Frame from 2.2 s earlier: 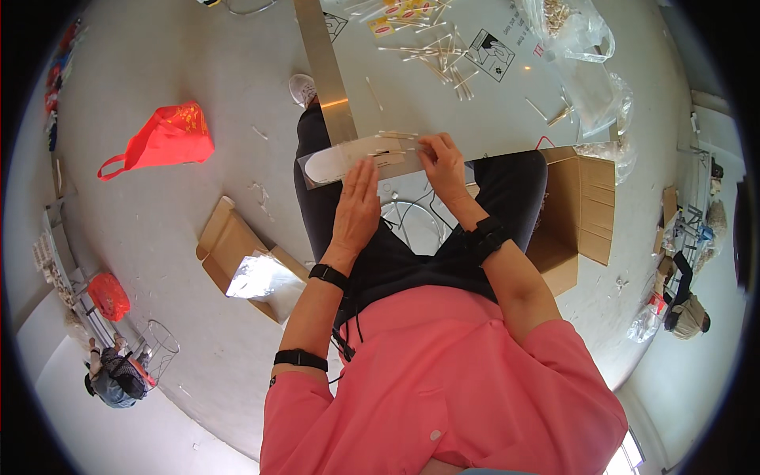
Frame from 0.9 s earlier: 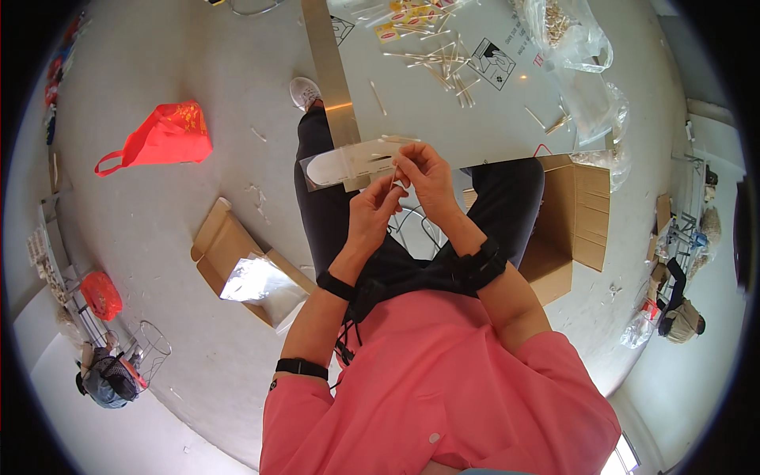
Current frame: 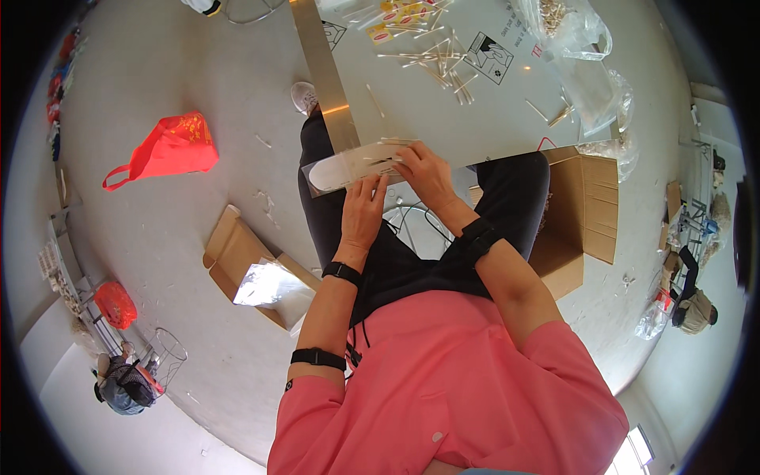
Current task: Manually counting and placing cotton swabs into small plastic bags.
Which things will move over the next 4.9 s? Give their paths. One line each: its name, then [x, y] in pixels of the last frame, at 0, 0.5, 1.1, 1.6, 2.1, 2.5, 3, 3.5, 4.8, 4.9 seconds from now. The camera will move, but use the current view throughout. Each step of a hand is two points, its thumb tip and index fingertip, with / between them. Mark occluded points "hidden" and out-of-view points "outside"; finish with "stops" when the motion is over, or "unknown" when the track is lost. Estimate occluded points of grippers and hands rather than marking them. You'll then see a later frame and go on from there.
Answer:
wooden cotton swab: [393, 142] [384, 146] [406, 151] [419, 158] [479, 185] [525, 265] [498, 308] [424, 260] [395, 146] [392, 148]
left hand: [378, 197]/[383, 176] [386, 192]/[389, 178] [382, 172]/[381, 161] [401, 166]/[403, 156] [442, 200]/[455, 189] [475, 264]/[491, 269] [457, 293]/[466, 298] [414, 257]/[413, 254] [408, 195]/[402, 157] unknown
right hand: [399, 163]/[403, 160] [391, 146]/[391, 139] [429, 145]/[424, 144] [435, 151]/[428, 142] [486, 186]/[487, 175] [543, 259]/[536, 252] [499, 296]/[499, 290] [438, 264]/[439, 259] [409, 146]/[410, 143] [406, 150]/[407, 148]

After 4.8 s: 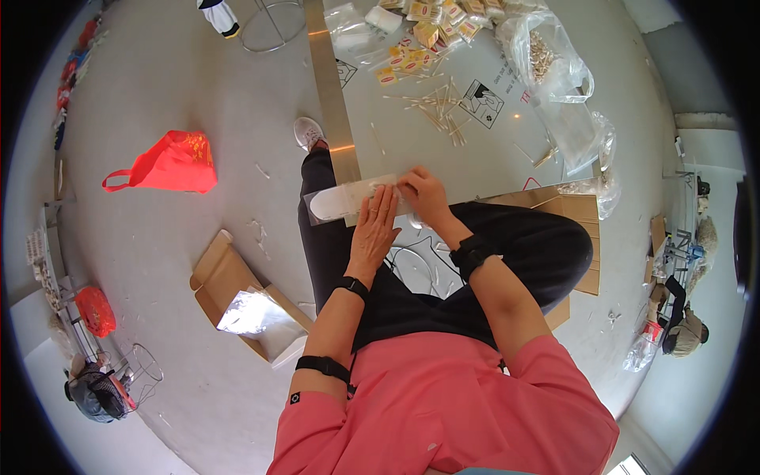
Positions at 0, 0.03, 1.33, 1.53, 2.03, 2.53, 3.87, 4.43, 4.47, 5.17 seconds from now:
wooden cotton swab: [378, 139] [378, 139] [403, 143] [398, 158] hidden hidden hidden hidden hidden hidden
wooden cotton swab: hidden hidden hidden hidden hidden hidden [424, 133] [424, 152] [426, 151] [387, 181]
right hand: [403, 185]/[404, 182] [400, 189]/[401, 186] [407, 148]/[412, 146] [401, 171]/[405, 170] [436, 174]/[442, 173] [405, 174]/[407, 169] [433, 147]/[432, 130] [441, 157]/[438, 145] [442, 153]/[438, 143] [398, 184]/[397, 181]

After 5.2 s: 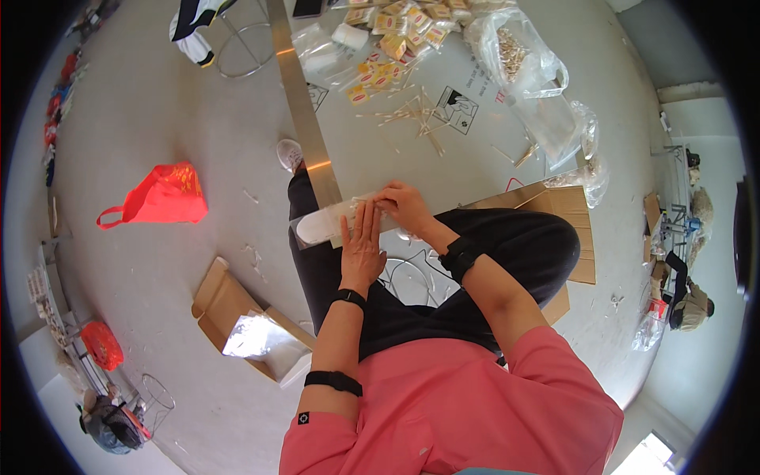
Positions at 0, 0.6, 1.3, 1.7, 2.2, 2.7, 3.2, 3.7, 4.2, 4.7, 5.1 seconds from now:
wooden cotton swab: hidden hidden [413, 178] [387, 184] [387, 184] [370, 198] hidden hidden hidden hidden hidden
wooden cotton swab: hidden hidden [420, 164] [393, 160] [453, 145] [504, 143] stops
wooden cotton swab: hidden hidden hidden hidden hidden hidden hidden hidden [398, 189] [400, 187] [370, 196]
wooden cotton swab: hidden hidden hidden hidden hidden hidden hidden hidden [397, 170] [402, 176] [380, 169]
right hand: [380, 198]/[379, 196] [446, 181]/[450, 180] [424, 184]/[428, 184] [413, 170]/[411, 158] [431, 173]/[436, 167] [380, 201]/[378, 199] [422, 122]/[426, 121] [469, 139]/[473, 134] [410, 186]/[411, 182] [413, 184]/[414, 177] [393, 172]/[396, 170]

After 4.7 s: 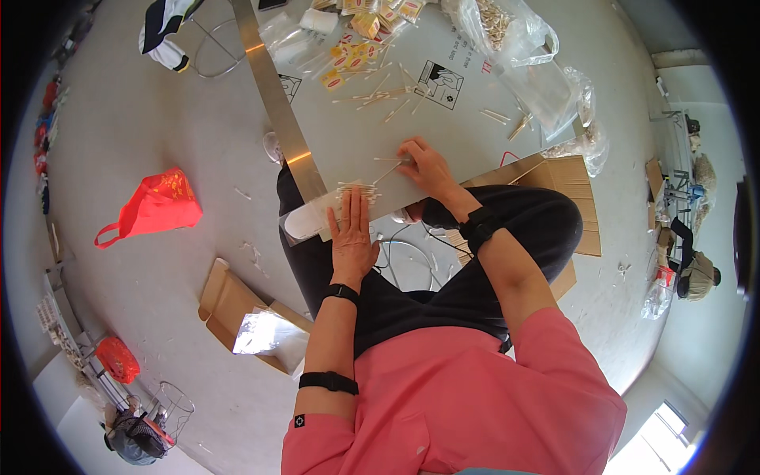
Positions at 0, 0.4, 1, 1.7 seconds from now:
wooden cotton swab: [387, 172] [357, 184] stops
wooden cotton swab: [389, 159] [366, 154] [356, 179] [357, 176]
right hand: [401, 167]/[402, 159] [380, 156]/[382, 154] [436, 123]/[441, 125] [367, 175]/[365, 173]

